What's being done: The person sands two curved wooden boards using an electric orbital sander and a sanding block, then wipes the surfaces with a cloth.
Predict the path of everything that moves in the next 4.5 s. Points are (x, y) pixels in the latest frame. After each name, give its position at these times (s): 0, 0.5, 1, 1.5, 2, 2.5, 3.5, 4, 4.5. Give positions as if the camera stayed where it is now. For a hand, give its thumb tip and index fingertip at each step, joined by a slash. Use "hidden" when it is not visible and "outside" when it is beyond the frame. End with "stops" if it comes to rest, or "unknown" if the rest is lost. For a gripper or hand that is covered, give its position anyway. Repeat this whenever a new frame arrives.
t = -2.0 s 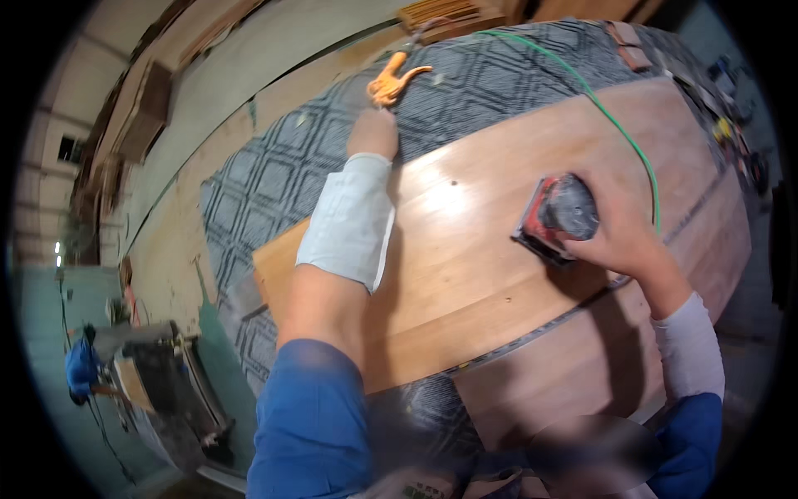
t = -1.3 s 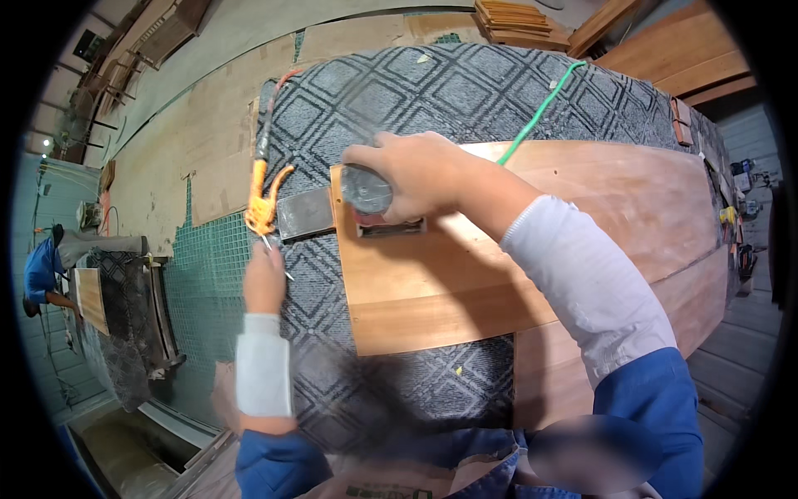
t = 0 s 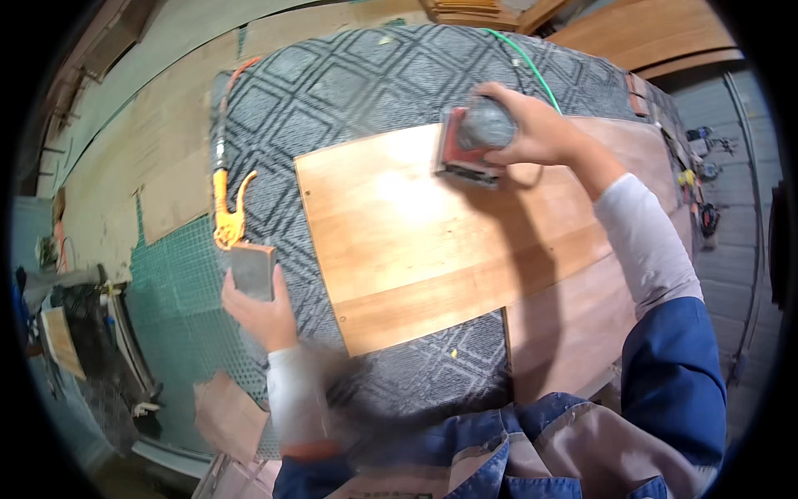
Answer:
red and black orbital sander: (475, 141) (333, 160) (553, 151) (352, 210) (386, 277) (418, 290) (383, 262) (550, 177) (420, 196)
dark gray sanding block: (252, 271) (255, 263) (257, 265) (260, 262) (255, 267) (258, 265) (272, 318) stops
left hand: (276, 270)/(228, 270) (276, 264)/(229, 263) (280, 264)/(234, 264) (280, 261)/(231, 260) (283, 257)/(234, 257) (283, 251)/(233, 255) (390, 370)/(382, 359) (527, 322)/(522, 297) (524, 325)/(517, 300)
right hand: (496, 159)/(474, 96) (334, 188)/(335, 130) (550, 157)/(559, 112) (349, 239)/(334, 174) (399, 301)/(377, 244) (430, 312)/(406, 260) (378, 283)/(381, 220) (550, 181)/(559, 143) (416, 210)/(433, 160)

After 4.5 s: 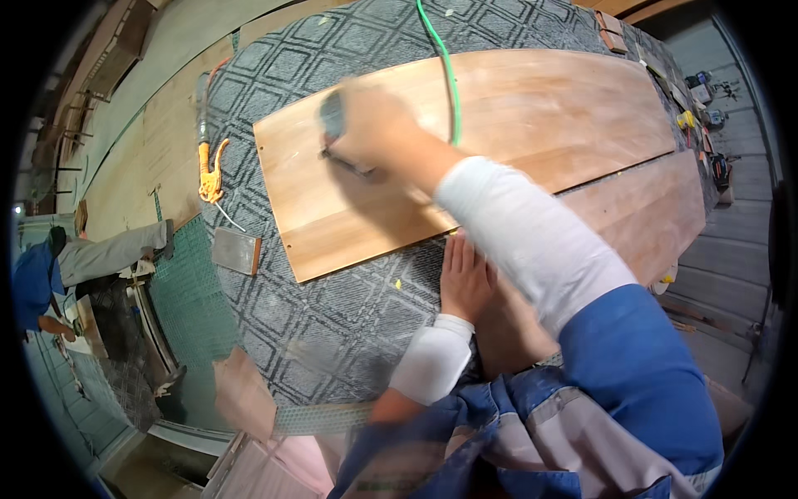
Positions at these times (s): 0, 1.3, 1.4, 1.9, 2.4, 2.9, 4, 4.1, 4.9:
red and black orbital sander: (342, 131) (495, 98) (541, 96) (548, 79) (439, 155) (441, 155) (508, 165) (437, 183) (586, 147)
left hand: (490, 262)/(479, 234) (374, 250)/(341, 218) (371, 250)/(340, 219) (376, 254)/(343, 223) (371, 251)/(343, 222) (337, 288)/(306, 272) (338, 286)/(297, 282) (337, 288)/(296, 286) (319, 290)/(286, 282)
right hand: (337, 142)/(350, 100) (503, 103)/(520, 73) (534, 103)/(547, 82) (547, 78)/(565, 55) (444, 170)/(451, 132) (441, 165)/(461, 124) (504, 176)/(509, 126) (434, 199)/(442, 146) (589, 156)/(596, 120)

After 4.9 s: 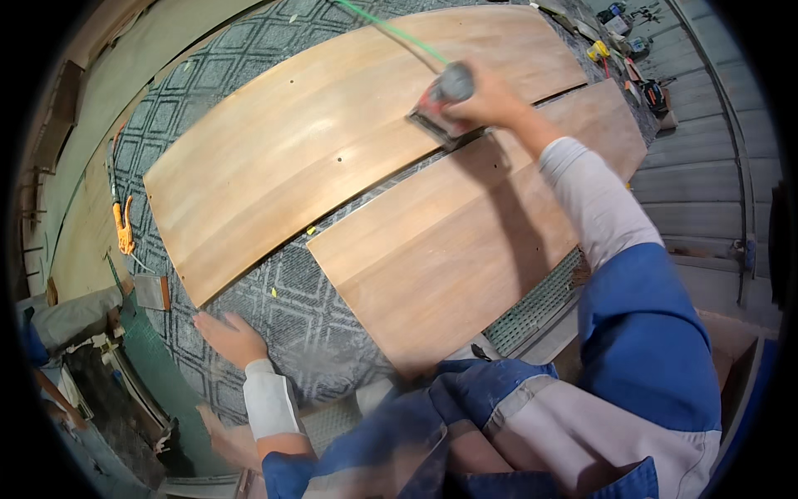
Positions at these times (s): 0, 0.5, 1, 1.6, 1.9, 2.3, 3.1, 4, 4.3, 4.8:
red and black orbital sander: (444, 102) (230, 232) (314, 122) (452, 161) (492, 122) (487, 42) outside outside stops
left hand: (227, 313)/(201, 312) (223, 313)/(197, 312) (219, 313)/(200, 312) (461, 203)/(438, 184) (510, 148)/(502, 143) (378, 125)/(346, 125) (362, 144)/(327, 140) (370, 128)/(335, 125) (169, 265)/(157, 282) (193, 247)/(180, 251)
right hand: (446, 109)/(453, 70) (255, 245)/(231, 206) (321, 155)/(313, 101) (475, 191)/(455, 152) (516, 143)/(498, 101) (508, 49)/(477, 22) outside (450, 159)/(445, 123) (456, 150)/(450, 122) (460, 147)/(463, 122)

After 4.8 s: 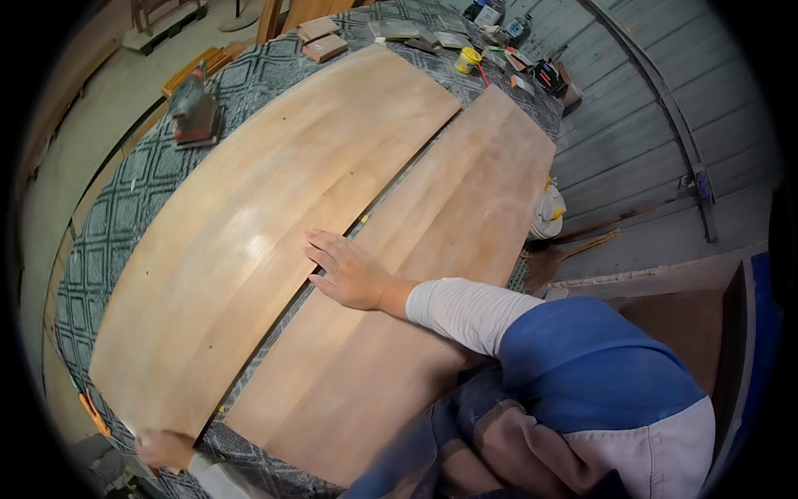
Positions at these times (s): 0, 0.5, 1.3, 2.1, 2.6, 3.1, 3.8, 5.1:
whitish sanding pad: (522, 84) (522, 84) (506, 75) (464, 126) (499, 133) (530, 127) (510, 157) (474, 222)
left hand: (152, 424)/(145, 429) (390, 203)/(377, 199) (389, 211)/(376, 205) (385, 210)/(373, 204) (380, 211)/(365, 205) (387, 201)/(370, 198) (383, 198)/(364, 197) (382, 203)/(364, 202)
right hand: (317, 279)/(309, 251) (405, 184)/(404, 181) (501, 84)/(501, 72) (469, 132)/(461, 121) (499, 143)/(494, 128) (522, 142)/(523, 127) (511, 175)/(504, 162) (475, 228)/(463, 215)

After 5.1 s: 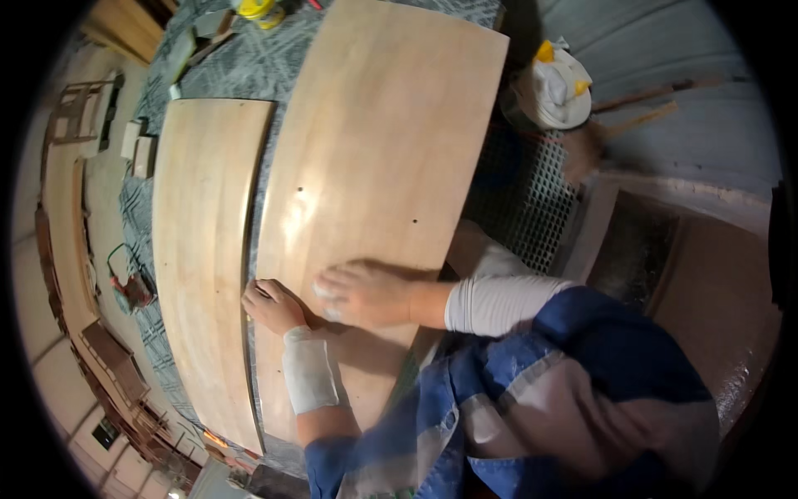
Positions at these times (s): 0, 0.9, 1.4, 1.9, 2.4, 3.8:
whitish sanding pad: (328, 297) (272, 125) (295, 75) (262, 349) (271, 424) (302, 284)
left hand: (260, 285)/(253, 282) (289, 403)/(276, 405) (294, 406)/(279, 407) (295, 402)/(281, 403) (308, 430)/(298, 436) (310, 440)/(299, 434)
right hand: (346, 285)/(327, 275) (275, 167)/(275, 160) (294, 103)/(291, 81) (274, 349)/(263, 337) (284, 425)/(268, 424) (309, 302)/(298, 276)

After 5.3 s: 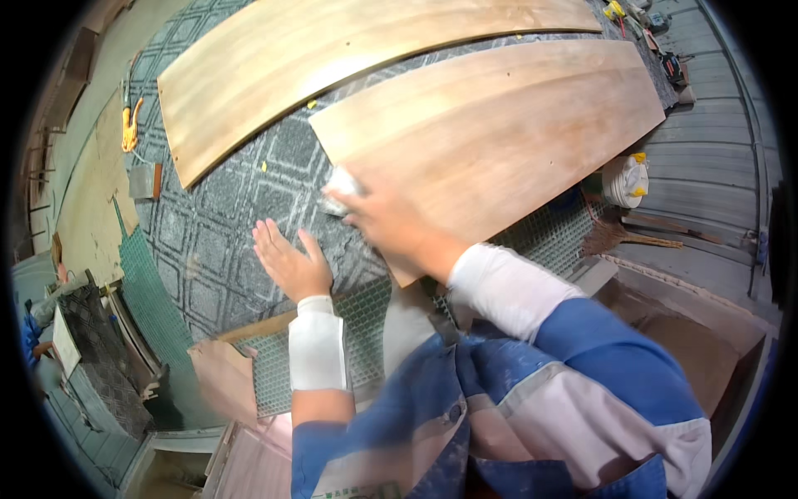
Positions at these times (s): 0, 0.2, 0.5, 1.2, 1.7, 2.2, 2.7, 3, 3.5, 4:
whitish sanding pad: (340, 191) (418, 166) (433, 175) (431, 238) (555, 171) (627, 136) (608, 97) (511, 140) (464, 92) (523, 89)
left hand: (300, 231)/(266, 220) (299, 232)/(265, 220) (297, 231)/(264, 220) (362, 192)/(321, 204) (353, 179)/(317, 176) (431, 132)/(402, 110) (425, 134)/(397, 112) (430, 135)/(401, 113) (426, 142)/(403, 117) (427, 147)/(395, 126)
right hand: (364, 202)/(346, 177) (404, 197)/(393, 171) (432, 206)/(419, 184) (441, 255)/(423, 239) (532, 188)/(536, 169) (611, 142)/(617, 129) (584, 115)/(581, 103) (516, 151)/(509, 131) (476, 102)/(461, 86) (530, 104)/(525, 85)

